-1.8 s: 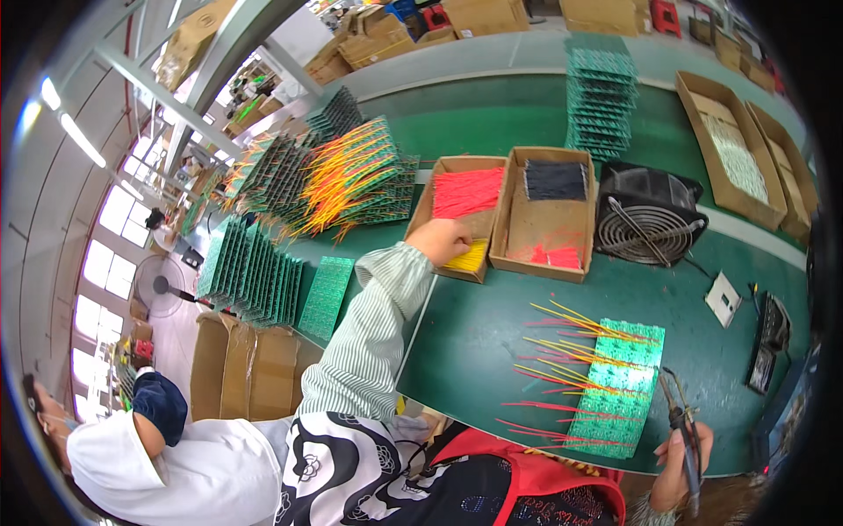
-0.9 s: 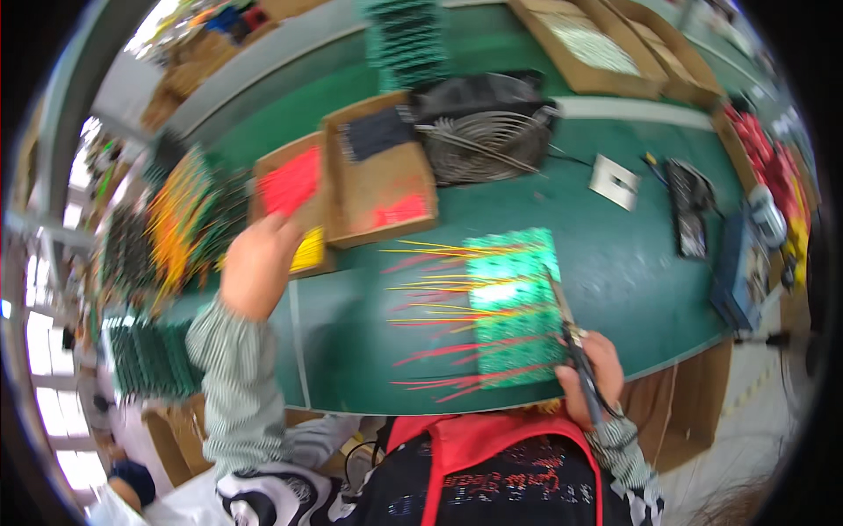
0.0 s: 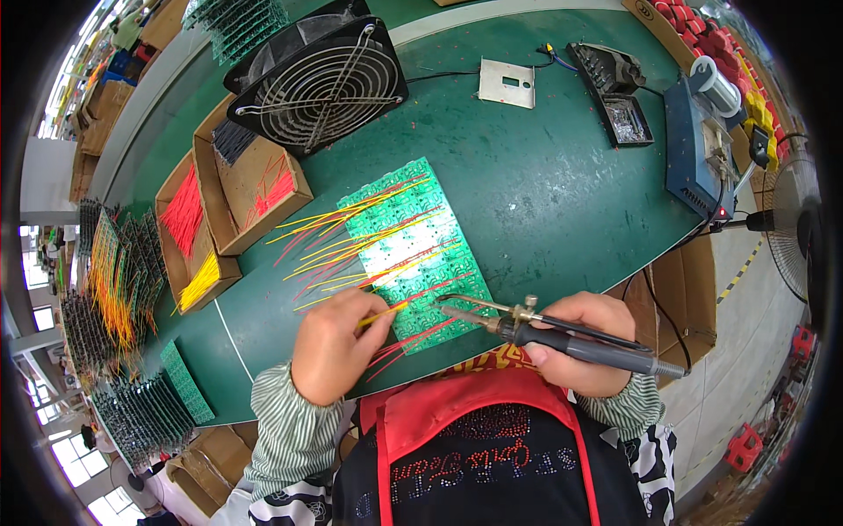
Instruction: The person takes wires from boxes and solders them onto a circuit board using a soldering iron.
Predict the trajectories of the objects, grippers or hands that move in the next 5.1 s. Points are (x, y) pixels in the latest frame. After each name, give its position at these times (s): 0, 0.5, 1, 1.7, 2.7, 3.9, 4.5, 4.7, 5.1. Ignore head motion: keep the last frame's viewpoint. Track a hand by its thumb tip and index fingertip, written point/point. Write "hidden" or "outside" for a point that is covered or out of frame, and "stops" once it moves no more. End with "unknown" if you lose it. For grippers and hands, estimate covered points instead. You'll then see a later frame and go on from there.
grey soldering iron: (553, 341) (528, 331) (529, 328) (551, 324) (557, 319) (579, 313) (593, 308) (593, 307) (603, 329)
small bunch of yellow wires: (379, 316) (377, 316) (376, 316) (399, 303) (399, 304) (391, 269) (450, 282) (451, 281) (381, 265)
left hand: (389, 323)/(382, 316) (386, 320)/(374, 317) (383, 322)/(374, 317) (409, 312)/(402, 304) (410, 310)/(402, 304) (400, 289)/(393, 279) (453, 290)/(447, 280) (453, 290)/(447, 281) (368, 273)/(365, 268)
right hand: (530, 349)/(545, 324) (496, 338)/(509, 317) (504, 341)/(516, 316) (526, 333)/(536, 312) (532, 329)/(543, 309) (558, 321)/(568, 302) (571, 314)/(582, 294) (570, 314)/(581, 294) (584, 339)/(596, 319)

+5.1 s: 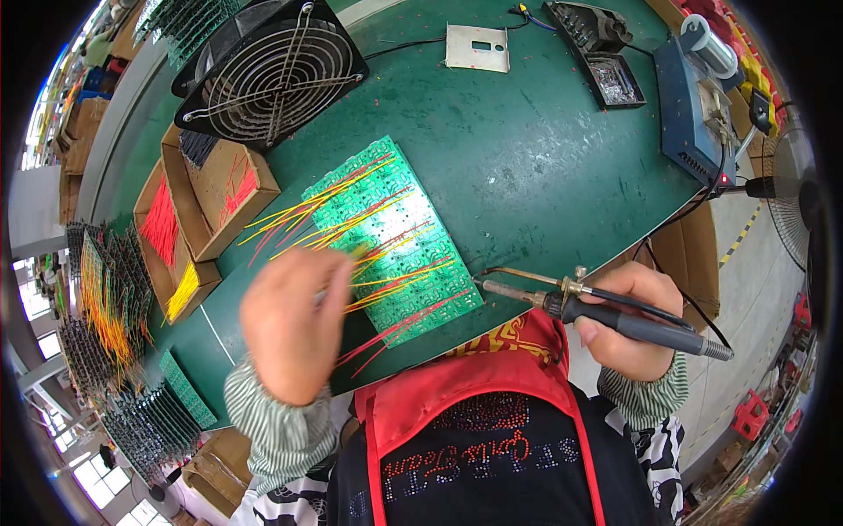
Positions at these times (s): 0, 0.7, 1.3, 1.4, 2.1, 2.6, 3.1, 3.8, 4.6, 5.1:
grey soldering iron: (599, 314) (529, 363) (524, 357) (535, 358) (549, 347) (580, 340) (577, 337) (588, 310) (595, 312) (603, 328)
small bunch of yellow wires: (350, 258) (370, 342) (372, 342) (366, 340) (395, 329) (434, 316) (436, 312) (367, 342) stops
left hand: (337, 267)/(333, 262) (383, 342)/(376, 339) (385, 344)/(377, 340) (373, 335)/(365, 331) (402, 330)/(395, 328) (424, 328)/(418, 322) (425, 324)/(419, 321) (183, 279)/(177, 274) (229, 270)/(221, 264) (452, 307)/(447, 300)
right hand: (578, 327)/(591, 303) (499, 368)/(513, 352) (499, 365)/(512, 347) (509, 366)/(521, 346) (520, 352)/(531, 332) (554, 348)/(567, 326) (552, 347)/(566, 324) (573, 323)/(586, 299) (575, 320)/(587, 297) (577, 336)/(589, 316)

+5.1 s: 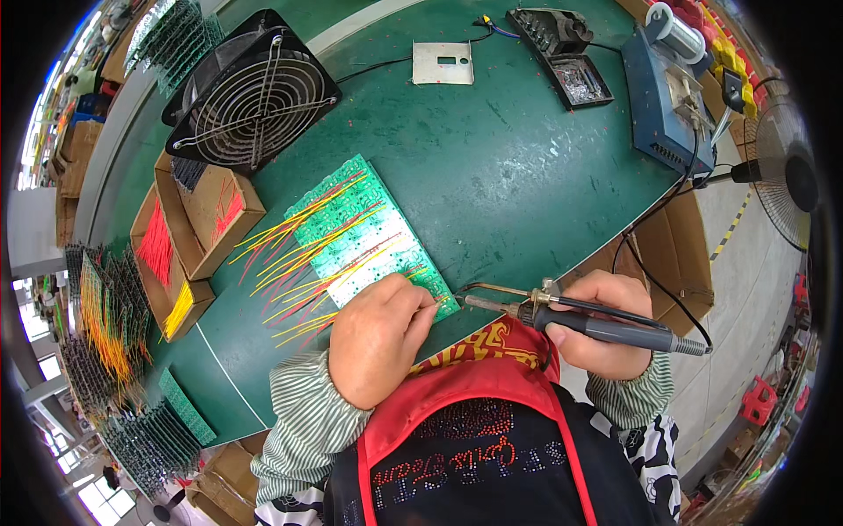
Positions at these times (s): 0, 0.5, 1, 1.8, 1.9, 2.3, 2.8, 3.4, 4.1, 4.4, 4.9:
grey soldering iron: (577, 322) (569, 320) (573, 305) (547, 255) (542, 247) (531, 226) (541, 236) (546, 248) (544, 241) (542, 235) (529, 236)
small bunch of black wires: hidden hidden hidden (182, 145) (182, 145) (189, 144) (190, 167) (197, 203) (204, 168) (183, 166) (213, 181)
left hand: (429, 312)/(424, 306) (427, 314)/(421, 311) (424, 311)/(419, 305) (208, 190)/(200, 179) (213, 172)/(205, 158) (205, 152)/(207, 147) (196, 166)/(199, 159) (199, 213)/(199, 207) (205, 177)/(211, 172) (177, 183)/(179, 183) (187, 214)/(188, 208)
right hand: (551, 331)/(561, 311) (543, 329)/(553, 310) (548, 314)/(560, 292) (519, 260)/(530, 243) (514, 255)/(525, 238) (506, 235)/(519, 218) (512, 242)/(524, 226) (520, 255)/(531, 238) (520, 250)/(532, 233) (517, 243)/(529, 226) (505, 247)/(518, 226)

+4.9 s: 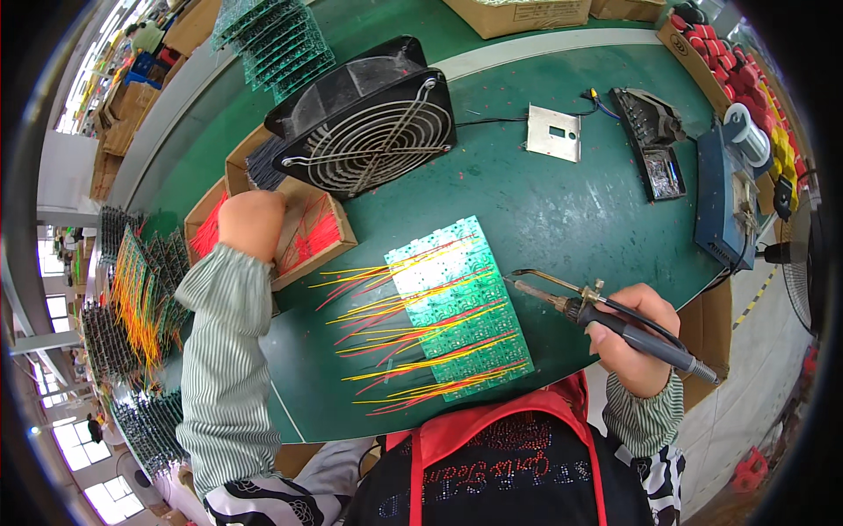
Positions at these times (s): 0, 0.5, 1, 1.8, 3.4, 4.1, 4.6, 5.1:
grey soldering iron: (611, 323) (595, 323) (557, 329) (534, 307) (559, 299) (587, 294) (582, 295) (603, 298)
small bunch of black wires: (324, 199) (399, 254) (390, 292) (386, 280) (409, 275) (438, 268) (442, 264) (382, 228)
left hand: (270, 213)/(271, 207) (407, 255)/(400, 248) (403, 296)/(393, 286) (404, 293)/(396, 285) (427, 286)/(417, 277) (445, 275)/(436, 264) (446, 276)/(439, 264) (379, 236)/(371, 225)
right hand: (592, 329)/(604, 313) (570, 330)/(583, 311) (527, 334)/(539, 314) (502, 309)/(512, 294) (531, 305)/(543, 287) (561, 298)/(570, 284) (557, 299)/(565, 283) (578, 302)/(585, 286)

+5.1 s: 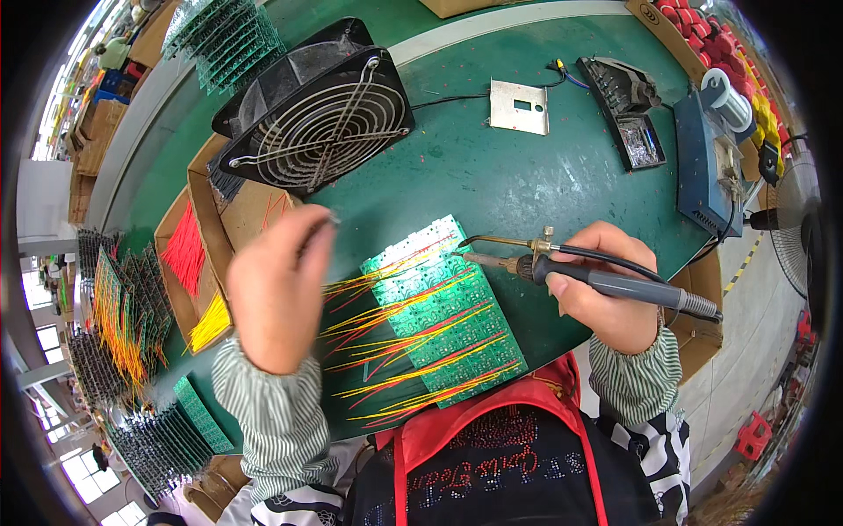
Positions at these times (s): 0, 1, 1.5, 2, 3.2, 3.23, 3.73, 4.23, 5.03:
grey soldering iron: (582, 275) (588, 269) (562, 329) (524, 333) (559, 327) (558, 326) (548, 322) (563, 321) (571, 312)
small bunch of black wires: (316, 229) (423, 247) (364, 325) (369, 319) (385, 320) (386, 318) (394, 306) (337, 306) (415, 293)
left hand: (329, 236)/(319, 225) (430, 257)/(418, 244) (373, 324)/(369, 315) (384, 323)/(372, 317) (396, 320)/(387, 310) (399, 320)/(390, 310) (406, 312)/(397, 306) (345, 303)/(340, 297) (427, 297)/(418, 290)
right hand: (555, 282)/(561, 264) (560, 275)/(567, 258) (535, 334)/(548, 315) (491, 340)/(500, 321) (529, 333)/(540, 313) (528, 333)/(539, 313) (518, 330)/(528, 309) (536, 328)/(547, 308) (543, 323)/(554, 300)

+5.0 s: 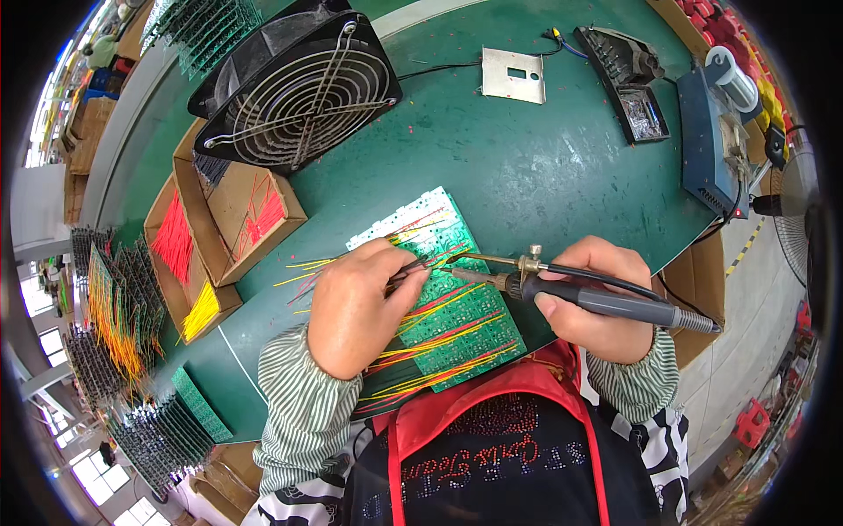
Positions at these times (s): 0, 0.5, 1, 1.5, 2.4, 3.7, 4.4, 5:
grey soldering iron: (573, 292) (573, 292) (593, 290) (578, 290) (595, 289) (615, 291) (562, 354) (536, 341)
small bunch of black wires: (407, 271) (407, 270) (302, 238) (399, 267) (394, 267) (409, 265) (374, 336) (377, 330)
left hand: (419, 276)/(410, 268) (417, 276)/(405, 265) (313, 240)/(302, 239) (414, 278)/(401, 264) (409, 276)/(399, 262) (422, 268)/(416, 256) (385, 331)/(376, 324) (394, 329)/(386, 324)
right hand: (542, 303)/(554, 279) (544, 300)/(554, 278) (567, 301)/(578, 278) (547, 297)/(557, 276) (567, 299)/(576, 278) (587, 298)/(597, 275) (530, 361)/(544, 341) (504, 348)/(515, 331)

